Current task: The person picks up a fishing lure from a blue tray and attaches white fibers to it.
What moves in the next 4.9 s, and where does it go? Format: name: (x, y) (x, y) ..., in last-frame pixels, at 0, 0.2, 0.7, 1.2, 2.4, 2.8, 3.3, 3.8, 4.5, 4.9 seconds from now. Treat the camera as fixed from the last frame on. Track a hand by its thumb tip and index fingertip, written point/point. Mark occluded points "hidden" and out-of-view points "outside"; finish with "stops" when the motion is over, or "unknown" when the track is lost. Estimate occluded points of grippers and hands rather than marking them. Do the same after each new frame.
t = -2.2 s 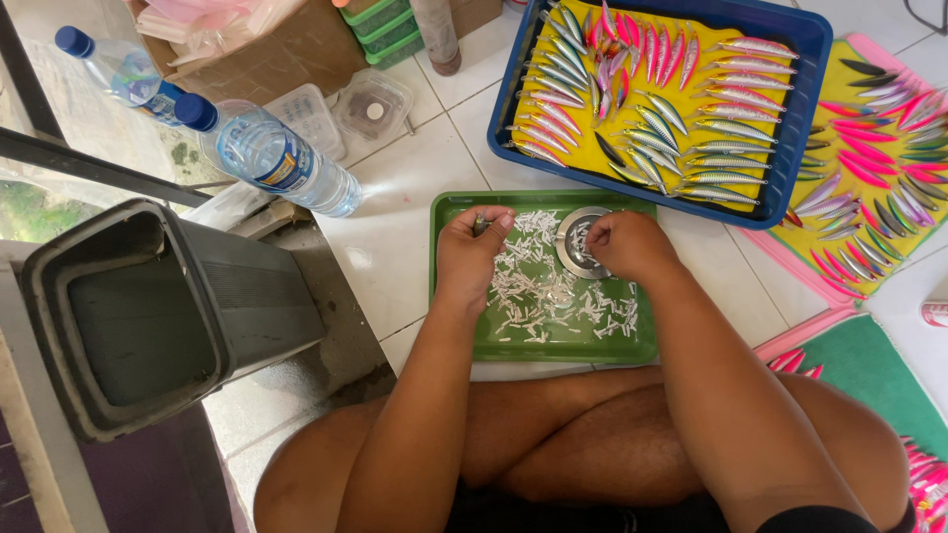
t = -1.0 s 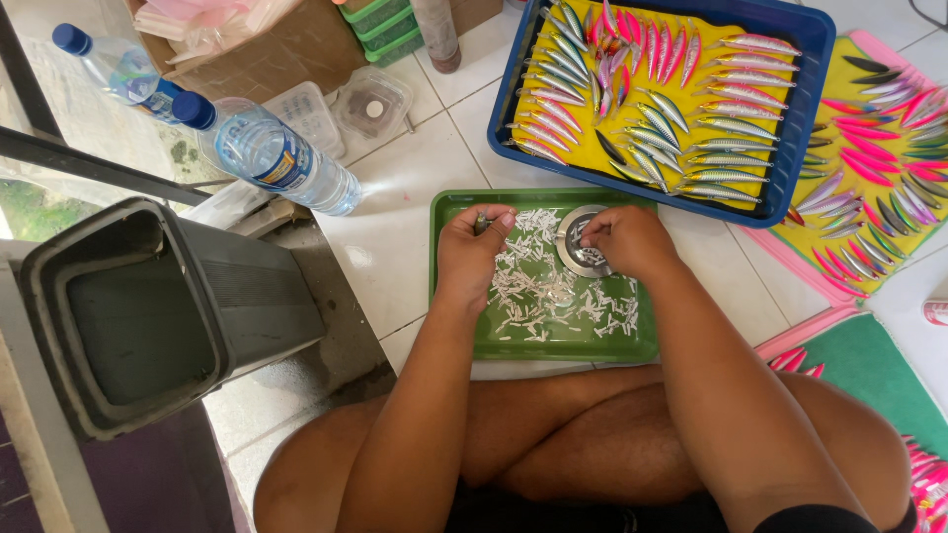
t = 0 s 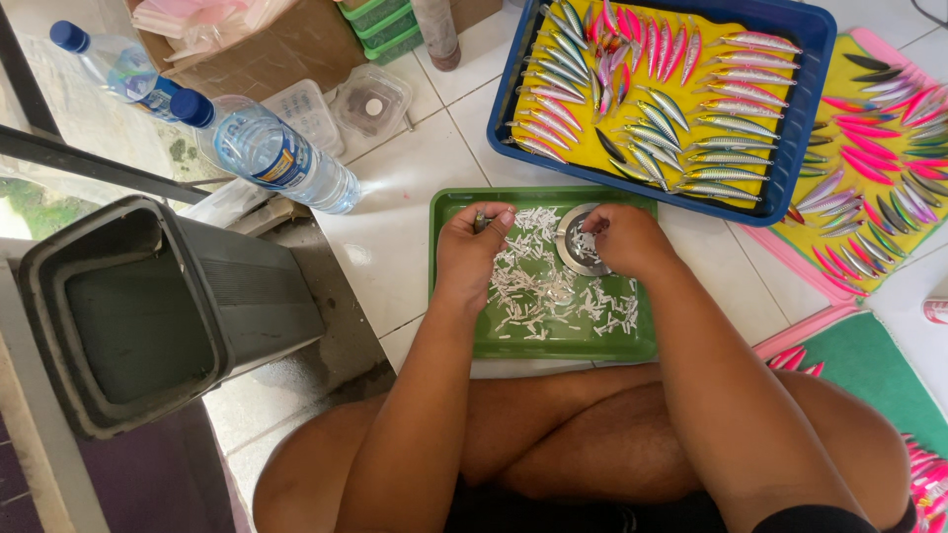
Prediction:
green-backed silver fishing lure: (483, 221) (482, 221) (495, 228) (497, 230) (498, 232) (498, 214) (504, 210) stops
left hand: (512, 214)/(509, 208) (512, 216)/(511, 208) (525, 226)/(524, 218) (528, 234)/(526, 230) (526, 236)/(526, 228) (501, 214)/(514, 171) (505, 220)/(499, 189) (519, 214)/(509, 187) stops
right hand: (599, 237)/(588, 234) (595, 240)/(585, 235) (542, 228)/(530, 238) (539, 240)/(533, 247) (537, 247)/(532, 247) (539, 219)/(548, 203) (534, 219)/(533, 216) stops

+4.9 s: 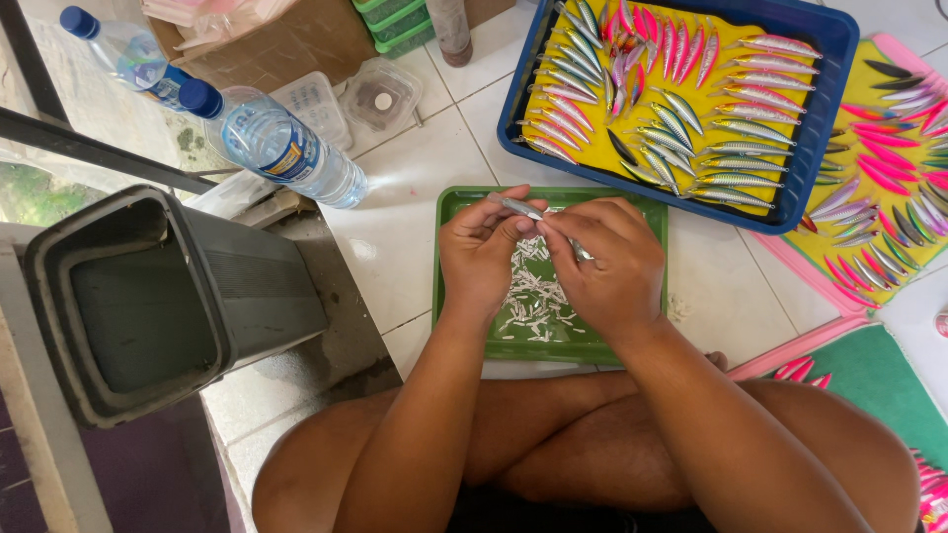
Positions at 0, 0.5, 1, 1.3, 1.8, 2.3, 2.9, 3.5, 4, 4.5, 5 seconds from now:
green-backed silver fishing lure: (520, 207) (521, 206) (523, 205) (523, 202) (523, 202) (520, 200) (522, 201) (522, 202) (526, 208) (531, 215) (539, 225)
left hand: (534, 215)/(524, 186) (531, 213)/(527, 185) (532, 213)/(529, 183) (535, 213)/(528, 181) (534, 212)/(525, 179) (532, 211)/(523, 177) (536, 213)/(525, 178) (531, 214)/(520, 178) (530, 217)/(526, 181) (536, 222)/(538, 189) (539, 229)/(544, 199)

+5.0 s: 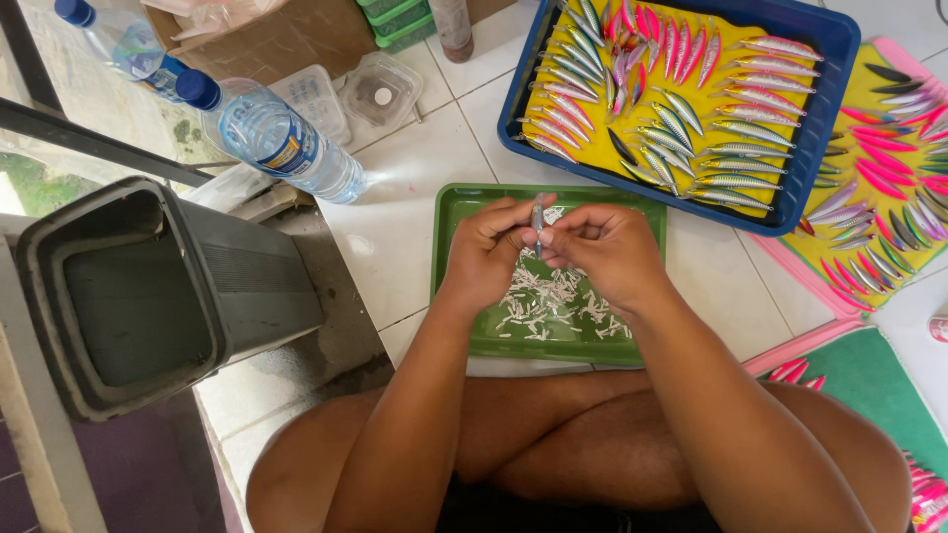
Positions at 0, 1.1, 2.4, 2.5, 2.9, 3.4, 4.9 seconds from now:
green-backed silver fishing lure: (538, 224) (545, 245) (600, 143) stops
black-backed silver fishing lure: (621, 145) (621, 145) (621, 132) (627, 127) (636, 152) (635, 141) (615, 153)
dark-backed silver and yellow fishing lure: (643, 173) (643, 173) hidden hidden hidden hidden (551, 211)
left hand: (538, 228)/(544, 197) (545, 257)/(541, 213) (541, 236)/(536, 212) (541, 237)/(537, 212) (543, 237)/(541, 213) (542, 237)/(539, 215) (566, 239)/(555, 194)
right hand: (543, 235)/(548, 233) (561, 238)/(555, 221) (627, 141)/(632, 140) (640, 138)/(636, 134) (648, 148)/(632, 144) (631, 154)/(642, 145) (584, 199)/(580, 188)

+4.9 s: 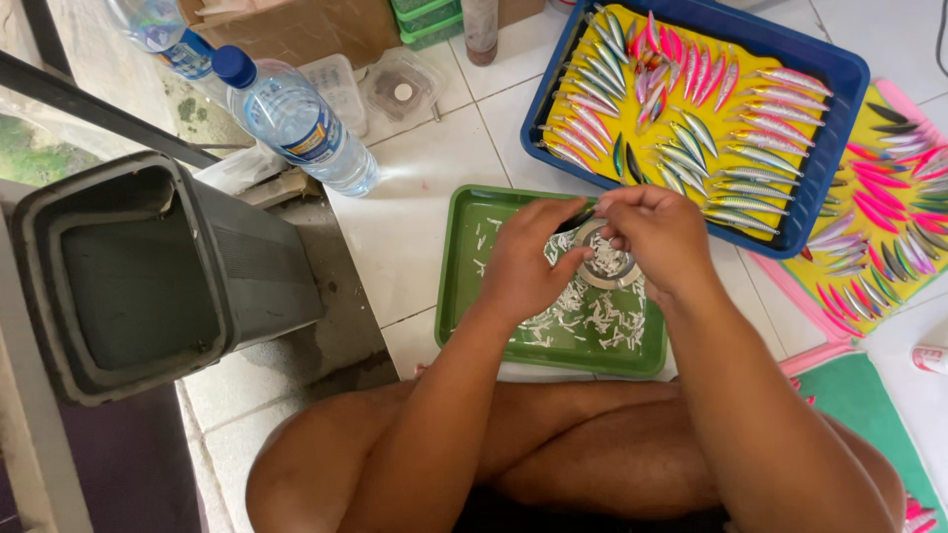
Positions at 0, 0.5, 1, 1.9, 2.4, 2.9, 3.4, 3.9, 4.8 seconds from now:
dark-backed silver and yellow fishing lure: (579, 218) (504, 200) (503, 198) (540, 227) (534, 240) stops
left hand: (589, 246)/(584, 201) (513, 207)/(513, 198) (512, 206)/(516, 197) (566, 234)/(571, 208) (578, 245)/(578, 233) (571, 235)/(571, 227) (582, 229)/(578, 222) (582, 229)/(575, 222) (566, 232)/(563, 231)
right hand: (607, 208)/(604, 197) (564, 293)/(553, 288) (566, 299)/(558, 302) (578, 241)/(586, 233) (571, 249)/(584, 235) (579, 240)/(577, 236) (588, 228)/(599, 259) (589, 228)/(594, 262) (578, 235)/(571, 229)

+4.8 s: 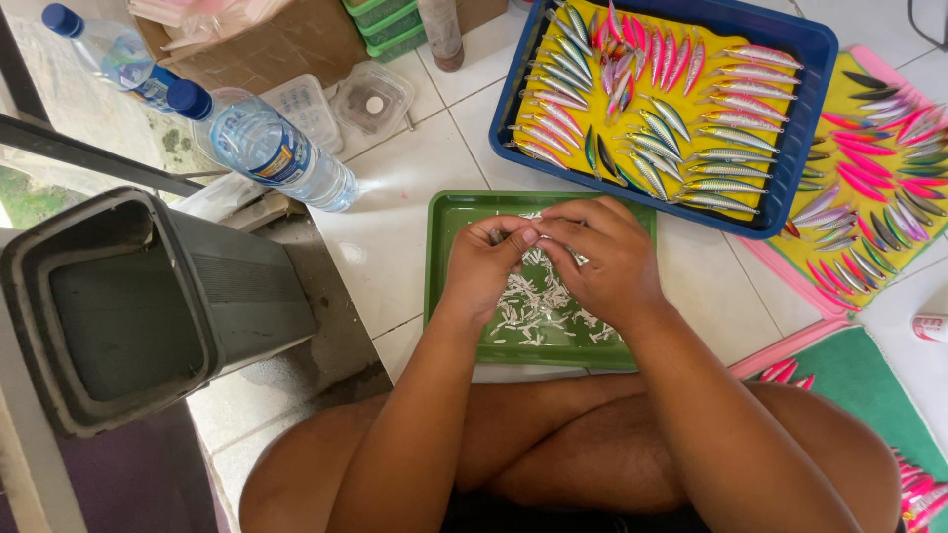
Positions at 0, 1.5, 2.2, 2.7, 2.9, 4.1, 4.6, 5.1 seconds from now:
dark-backed silver and yellow fishing lure: (498, 237) (483, 228) (481, 226) (481, 227) (495, 233) (530, 258) (530, 256) (509, 218)
left hand: (536, 230)/(534, 229) (521, 219)/(520, 213) (519, 217)/(521, 214) (519, 217)/(523, 217) (538, 231)/(538, 232) (542, 243)/(546, 243) (537, 246)/(552, 240) (500, 210)/(514, 199)
right hand: (540, 232)/(532, 227) (592, 249)/(587, 246) (594, 249)/(588, 250) (595, 238)/(586, 234) (573, 220)/(562, 209) (571, 247)/(565, 236) (567, 236)/(558, 234) (558, 223)/(556, 214)

